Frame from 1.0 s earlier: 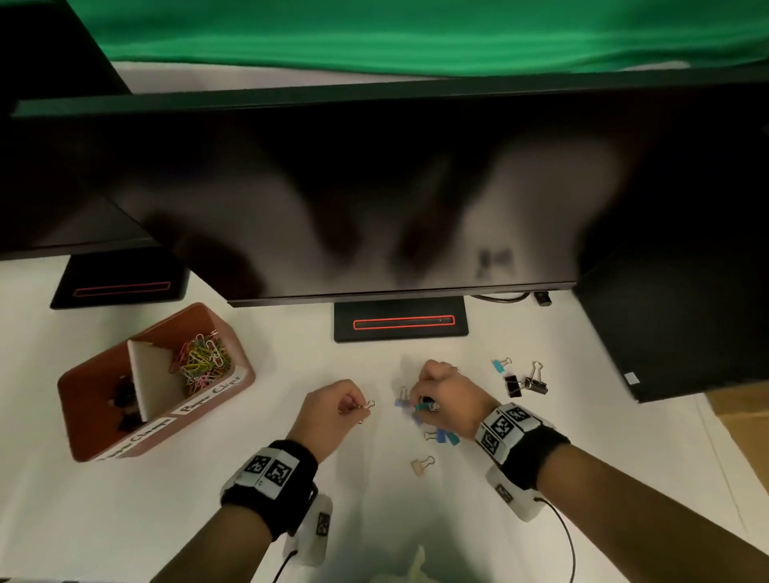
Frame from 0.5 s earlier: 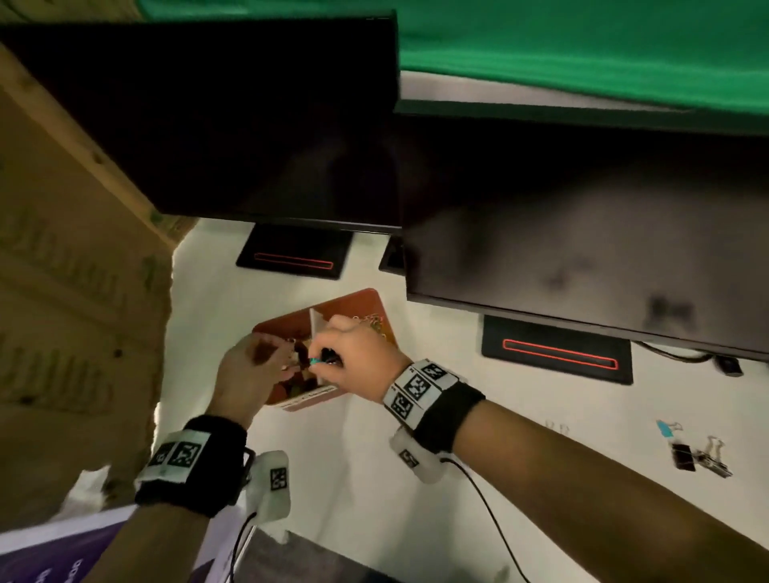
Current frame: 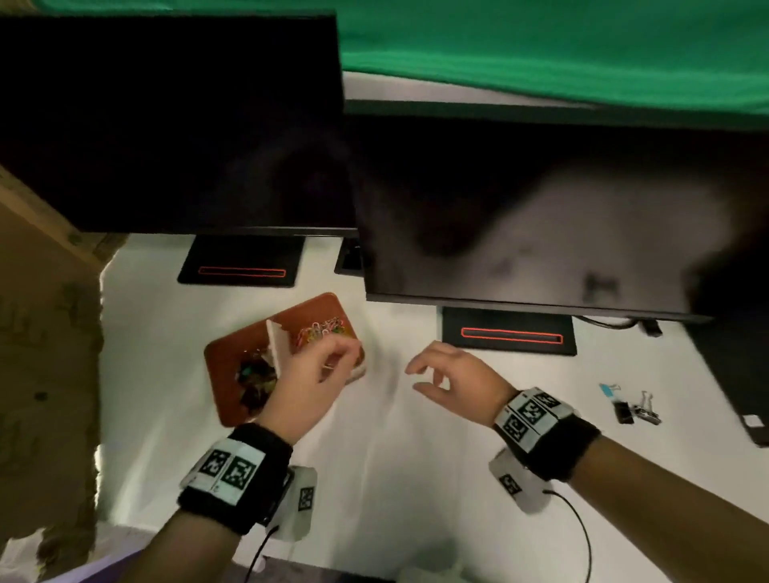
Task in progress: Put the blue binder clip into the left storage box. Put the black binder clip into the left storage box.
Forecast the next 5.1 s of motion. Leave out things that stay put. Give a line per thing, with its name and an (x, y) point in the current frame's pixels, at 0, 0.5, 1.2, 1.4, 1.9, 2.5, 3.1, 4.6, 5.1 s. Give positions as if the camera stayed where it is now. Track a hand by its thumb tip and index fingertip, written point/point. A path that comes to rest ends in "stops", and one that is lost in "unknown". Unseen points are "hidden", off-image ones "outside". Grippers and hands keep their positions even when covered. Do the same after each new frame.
pink binder clip: hidden hidden hidden hidden (493, 419) (490, 418) (478, 428) hidden hidden
blue binder clip: (556, 453) (556, 453) (506, 420) (501, 423) (486, 432) hidden hidden hidden hidden
teal binder clip: (573, 456) (571, 456) (553, 456) (556, 454) (555, 431) (551, 438) hidden hidden hidden
left hand: (355, 355)/(364, 350) (519, 430)/(547, 408) (501, 426)/(524, 425) (489, 430)/(514, 424) (488, 418)/(481, 404) (485, 426)/(490, 420) (465, 434)/(480, 431) (301, 312)/(319, 317) (614, 396)/(620, 371)
right hand: (417, 387)/(407, 376) (575, 469)/(561, 453) (557, 464)/(540, 448) (555, 457)/(543, 447) (544, 436)/(541, 432) (551, 447)/(543, 436) (541, 486)/(526, 476) (354, 369)/(349, 360) (652, 425)/(648, 387)

